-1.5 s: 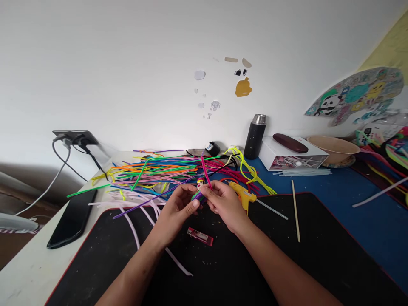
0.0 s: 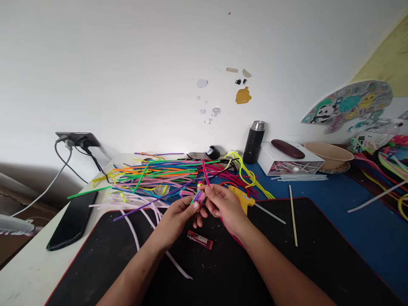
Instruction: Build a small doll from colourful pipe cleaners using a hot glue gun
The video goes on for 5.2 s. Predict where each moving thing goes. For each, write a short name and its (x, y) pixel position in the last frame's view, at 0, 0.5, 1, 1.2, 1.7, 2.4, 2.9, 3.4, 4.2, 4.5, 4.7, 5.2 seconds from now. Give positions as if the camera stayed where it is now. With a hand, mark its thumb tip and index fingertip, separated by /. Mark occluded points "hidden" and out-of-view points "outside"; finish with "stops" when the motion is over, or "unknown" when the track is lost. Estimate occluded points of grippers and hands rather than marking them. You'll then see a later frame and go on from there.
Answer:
left hand: (202, 201)/(206, 212) (204, 202)/(206, 212) (204, 201)/(204, 212) (205, 202)/(204, 212) (205, 200)/(204, 210) (201, 202)/(204, 201) (196, 197)/(197, 195) (197, 198)/(197, 195) (199, 197)/(197, 194) (199, 199)/(199, 198) (198, 197)/(199, 195) (198, 201)/(196, 184)
right hand: (205, 186)/(198, 192) (200, 190)/(199, 193) (200, 191)/(198, 196) (200, 192)/(199, 196) (201, 188)/(201, 197) (202, 192)/(197, 192) (200, 192)/(197, 190) (198, 194)/(197, 192) (194, 197)/(196, 199) (194, 196)/(196, 199) (196, 194)/(196, 198) (202, 191)/(200, 194)

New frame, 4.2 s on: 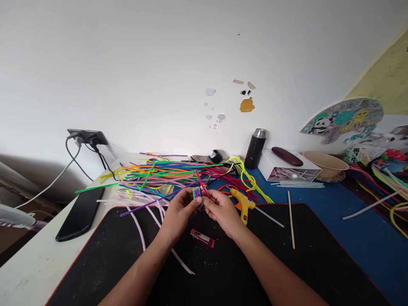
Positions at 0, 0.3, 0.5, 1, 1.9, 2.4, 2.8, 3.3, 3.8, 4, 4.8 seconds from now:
left hand: (205, 196)/(202, 194) (205, 197)/(203, 197) (203, 195)/(204, 194) (204, 199)/(201, 184) (205, 200)/(206, 195) (205, 200)/(203, 191) (204, 198)/(202, 191) (205, 200)/(203, 188) (204, 198)/(201, 189) (204, 196)/(199, 189) (203, 194)/(198, 190)
right hand: (200, 196)/(200, 198) (200, 195)/(200, 198) (202, 193)/(200, 197) (207, 191)/(204, 194) (207, 197)/(201, 194) (209, 194)/(203, 193) (209, 194)/(203, 192) (209, 195)/(202, 193) (208, 195)/(203, 193) (207, 196)/(202, 192) (202, 200)/(198, 192)

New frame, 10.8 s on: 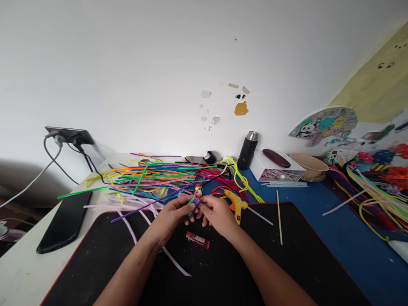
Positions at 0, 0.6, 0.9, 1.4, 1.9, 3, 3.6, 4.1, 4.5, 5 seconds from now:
purple, green and magenta pipe cleaner doll body: (194, 202) (190, 201) (187, 199) (187, 201) (189, 201) (182, 197) (183, 196) (186, 199) (189, 201) (194, 202)
yellow hot glue gun: (237, 202) (237, 202) (237, 202) (236, 202) (241, 202) (215, 186) (213, 193) stops
left hand: (199, 204)/(201, 204) (193, 199)/(193, 199) (189, 196)/(188, 198) (188, 196)/(189, 198) (190, 198)/(191, 201) (184, 193)/(185, 195) (184, 193)/(186, 195) (187, 195)/(190, 200) (190, 196)/(193, 201) (199, 202)/(200, 204)
right hand: (198, 204)/(194, 206) (212, 206)/(209, 203) (244, 207)/(244, 211) (230, 212)/(241, 219) (238, 208)/(241, 214) (209, 189)/(212, 199) (204, 198)/(202, 204) (199, 201)/(198, 201) (194, 204)/(199, 205) (197, 203)/(203, 202)

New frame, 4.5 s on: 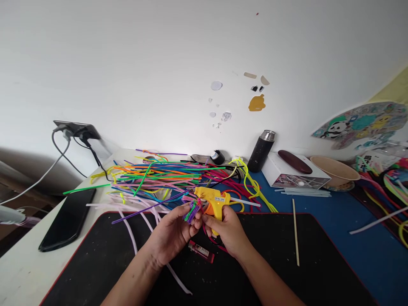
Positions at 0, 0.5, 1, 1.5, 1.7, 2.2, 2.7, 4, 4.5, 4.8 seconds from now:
yellow hot glue gun: (215, 201) (218, 201) (219, 201) (230, 201) (228, 203) stops
left hand: (194, 206)/(197, 211) (204, 214)/(205, 214) (202, 215)/(202, 216) (194, 206)/(194, 210) (194, 206)/(195, 210) stops
right hand: (198, 215)/(204, 214) (202, 213)/(209, 211) (205, 212)/(208, 213) (224, 202)/(215, 207) (220, 205)/(216, 218) (218, 206)/(223, 231) (218, 207)/(225, 233) stops

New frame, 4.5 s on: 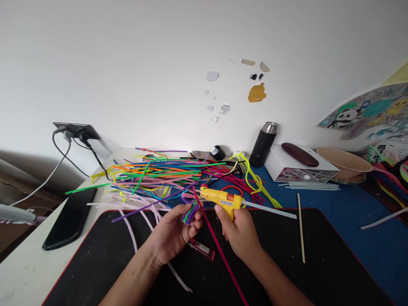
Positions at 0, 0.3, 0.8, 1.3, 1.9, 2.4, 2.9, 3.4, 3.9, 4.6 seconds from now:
yellow hot glue gun: (224, 201) (224, 201) (224, 202) (223, 202) (223, 202) (223, 202) (223, 203) (228, 199) (265, 219) (244, 213)
right hand: (216, 205)/(224, 227) (215, 206)/(223, 227) (216, 205)/(221, 225) (215, 205)/(221, 225) (215, 206)/(223, 226) (215, 206)/(223, 224) (216, 207)/(225, 224) (217, 202)/(225, 218) (262, 213)/(251, 216) (241, 202)/(235, 216)

